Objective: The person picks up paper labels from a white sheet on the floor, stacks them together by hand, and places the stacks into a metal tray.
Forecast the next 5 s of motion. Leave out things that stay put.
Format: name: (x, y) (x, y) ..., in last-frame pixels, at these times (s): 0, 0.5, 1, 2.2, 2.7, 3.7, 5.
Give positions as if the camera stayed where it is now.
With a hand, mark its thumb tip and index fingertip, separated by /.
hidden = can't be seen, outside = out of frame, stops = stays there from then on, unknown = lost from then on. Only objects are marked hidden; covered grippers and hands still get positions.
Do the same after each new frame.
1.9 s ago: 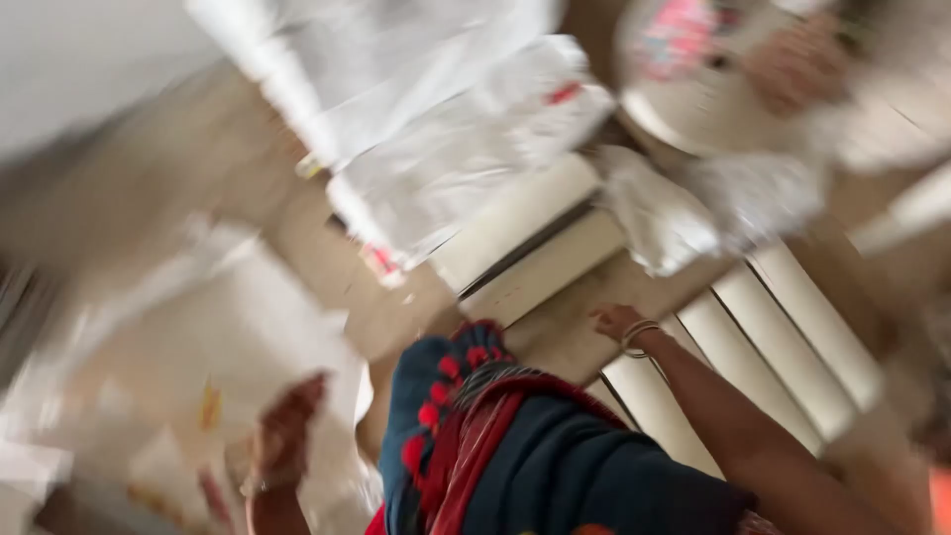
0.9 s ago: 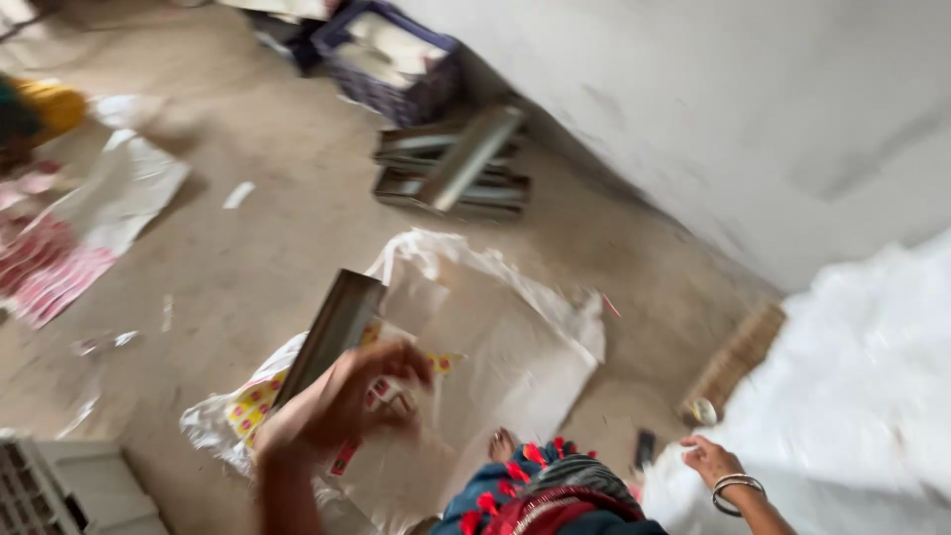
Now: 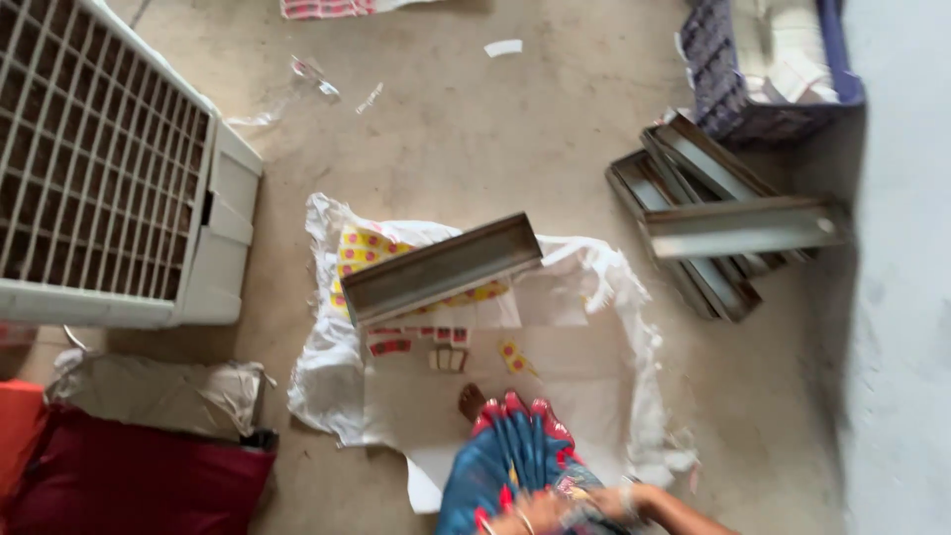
long metal tray: (441, 269) (441, 269) (425, 291) hidden (599, 371) (575, 315) (575, 315)
large white paper sheet with yellow print on one side: (498, 349) (498, 349) (498, 349) (498, 349) (498, 349) (498, 349) (462, 217)
left hand: (508, 514)/(533, 477) (483, 434)/(491, 423) (418, 300)/(418, 300) (457, 381)/(465, 373) (394, 404)/(395, 396) (383, 326)/(383, 318) (459, 154)/(454, 149)
right hand: (580, 503)/(569, 491) (567, 412)/(571, 409) (464, 314)/(465, 301) unknown

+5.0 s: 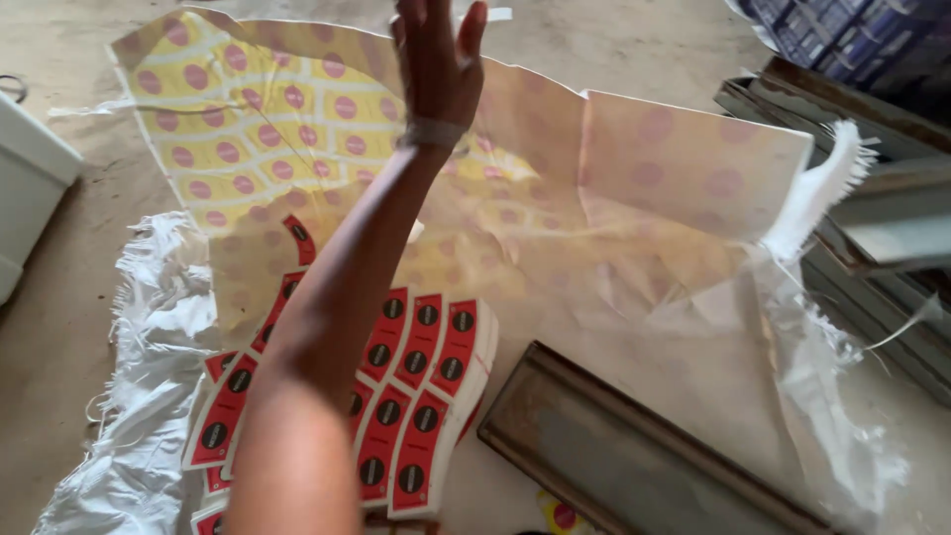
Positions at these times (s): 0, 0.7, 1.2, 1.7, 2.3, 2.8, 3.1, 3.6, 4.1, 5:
long metal tray: (661, 461) (661, 461) (661, 461) (661, 461) (661, 461) (661, 461) (661, 461) (661, 461) (801, 478) (786, 520)
large white paper sheet with yellow print on one side: (490, 223) (524, 444) (442, 242) (470, 146) (515, 186) (562, 245) stops
large block of wavy red label strips: (364, 394) (364, 394) (364, 394) (364, 394) (364, 394) (364, 394) (364, 394) (418, 311) (420, 306) (406, 315)
left hand: (477, 6)/outside outside outside (381, 329)/(361, 279) (399, 312)/(378, 260) outside (239, 341)/(260, 335) (264, 351)/(280, 333) (284, 405)/(288, 404) (315, 398)/(349, 397)
right hand: (669, 531)/(675, 490) outside/(695, 509) (590, 216)/(629, 191) (537, 180)/(525, 120) (586, 212)/(591, 195) (533, 466)/(538, 434) (531, 418)/(540, 398) (515, 399)/(500, 390) (637, 455)/(654, 428) (580, 271)/(577, 276)

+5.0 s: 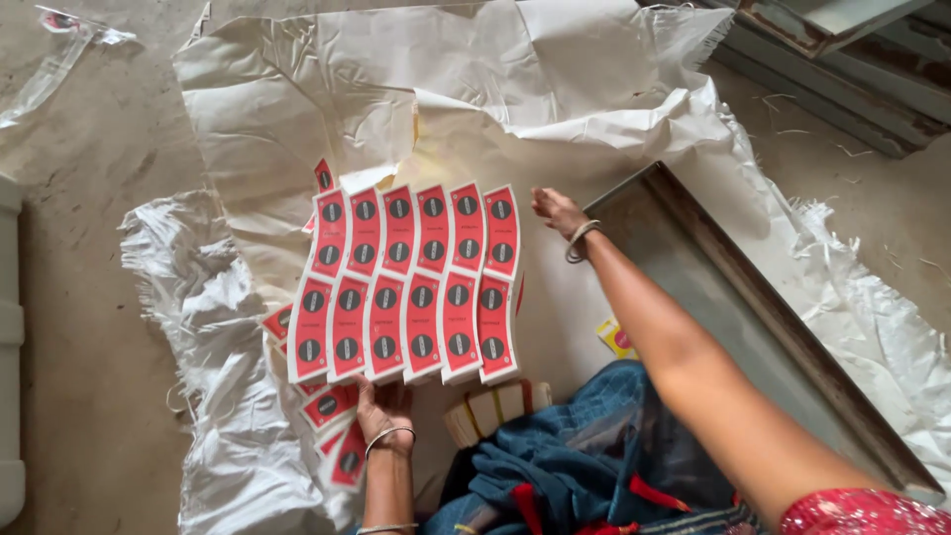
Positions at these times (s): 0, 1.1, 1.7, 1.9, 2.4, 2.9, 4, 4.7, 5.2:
small stack of red labels: (351, 453) (351, 453) (327, 439) (321, 435) (341, 455) (319, 416) (324, 523) (727, 374) (758, 363)
left hand: (355, 375)/(379, 364) (317, 328)/(338, 320) (311, 301)/(286, 312) (309, 391)/(291, 388) (352, 443)/(305, 429) (368, 431)/(354, 383) (350, 462)/(345, 418) (611, 431)/(625, 397) (437, 463)/(426, 419)
right hand: (537, 192)/(533, 197) (536, 204)/(522, 219) (567, 289)/(556, 296) (488, 379)/(490, 372) (478, 449)/(485, 416) (497, 445)/(490, 423) (428, 455)/(416, 415) (770, 401)/(759, 370) (716, 355)/(726, 338)

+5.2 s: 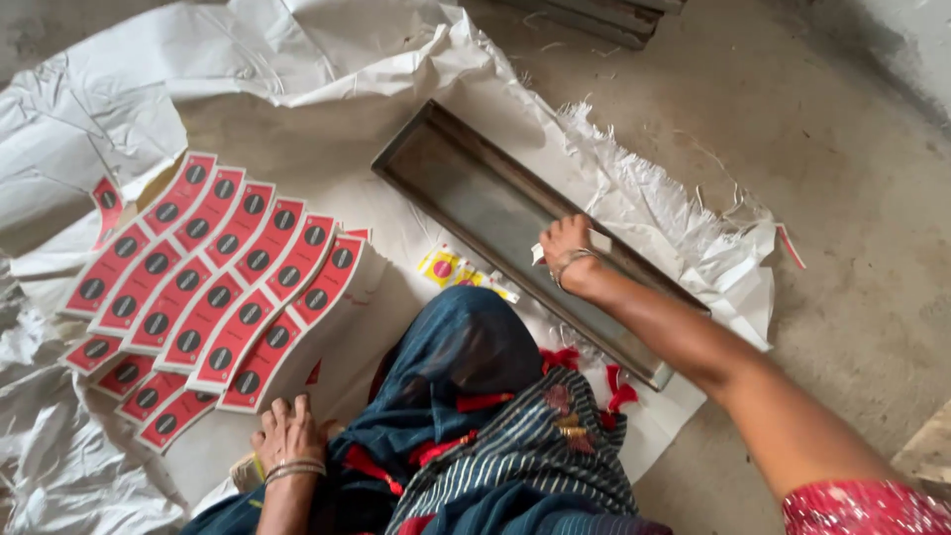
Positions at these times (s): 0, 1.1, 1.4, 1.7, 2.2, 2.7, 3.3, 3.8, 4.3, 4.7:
long metal tray: (535, 241) (535, 241) (603, 249) (598, 243) stops
small stack of red labels: (572, 247) (555, 315) (628, 316) (666, 287) (462, 217) (439, 219) (439, 219) (435, 221) (426, 226) (426, 226)
left hand: (322, 431)/(300, 395) (349, 319)/(351, 312) (458, 238)/(460, 210) (446, 281)/(446, 285) (333, 367)/(346, 358) (132, 383)/(137, 374) (118, 385)/(126, 376) (130, 389)/(136, 381) (264, 364)/(236, 328) (299, 311)/(285, 280)
right hand: (548, 254)/(553, 238) (555, 320)/(575, 298) (632, 321)/(646, 307) (677, 291)/(677, 265) (466, 217)/(481, 202) (434, 218)/(462, 237) (463, 196)/(475, 202) (451, 199)/(462, 213) (359, 263)/(381, 225) (362, 264)/(371, 217)

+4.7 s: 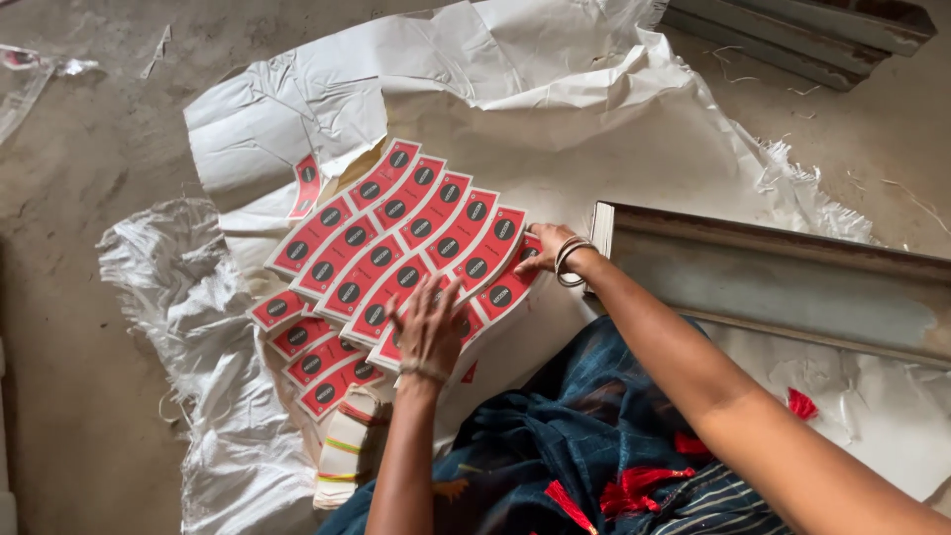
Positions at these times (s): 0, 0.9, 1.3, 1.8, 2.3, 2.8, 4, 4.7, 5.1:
thick stack of red labels: (498, 297) (498, 297) (491, 304) (501, 333) (528, 353) (535, 374) (511, 335) (531, 354) (520, 342)
left hand: (466, 310)/(458, 278) (485, 277)/(491, 242) (487, 267)/(495, 235) (480, 262)/(488, 232) (521, 393)/(501, 336) (527, 443)/(523, 357) (525, 410)/(522, 357) (522, 408)/(526, 388) (514, 406)/(508, 373)
right hand: (517, 275)/(528, 233) (514, 277)/(525, 235) (510, 286)/(523, 245) (543, 324)/(536, 308) (579, 344)/(572, 320) (572, 362)/(558, 332) (523, 291)/(484, 257) (571, 294)/(563, 271) (550, 284)/(537, 260)

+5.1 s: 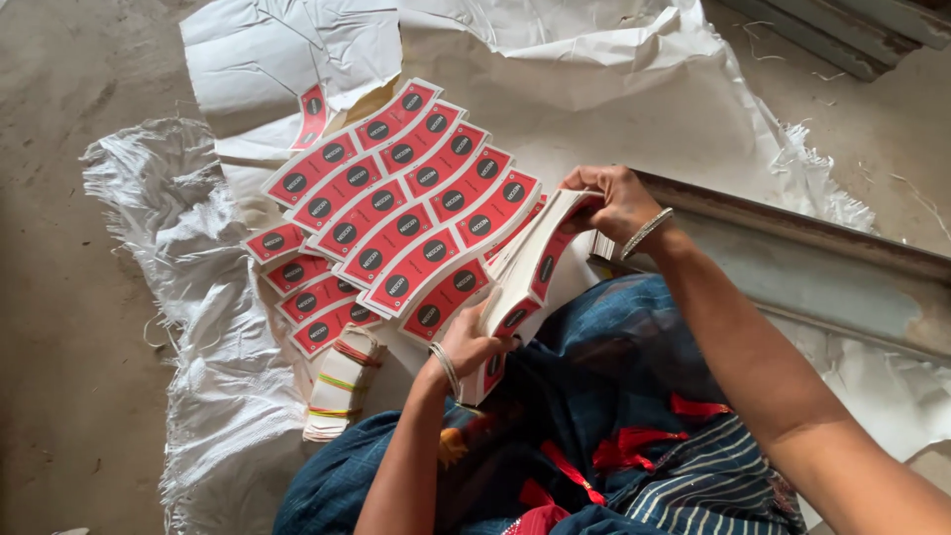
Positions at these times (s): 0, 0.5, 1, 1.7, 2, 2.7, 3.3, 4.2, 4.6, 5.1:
thick stack of red labels: (528, 282) (514, 269) (516, 295) (495, 298) (480, 255) (408, 220) (392, 227) (418, 214) (406, 226) (401, 224)
left hand: (514, 345)/(510, 314) (488, 314)/(486, 273) (476, 276)/(520, 297) (471, 290)/(500, 272) (485, 291)/(442, 245) (338, 235)/(339, 211) (419, 246)/(337, 191) (414, 271)/(369, 193) (417, 276)/(368, 193) (416, 265)/(346, 187)
right hand: (566, 225)/(556, 199) (606, 250)/(597, 216) (506, 354)/(496, 336) (496, 284)/(517, 201) (483, 256)/(472, 237) (465, 252)/(423, 179) (418, 232)/(363, 195) (469, 186)/(470, 161) (441, 247)/(411, 184) (452, 235)/(418, 181)

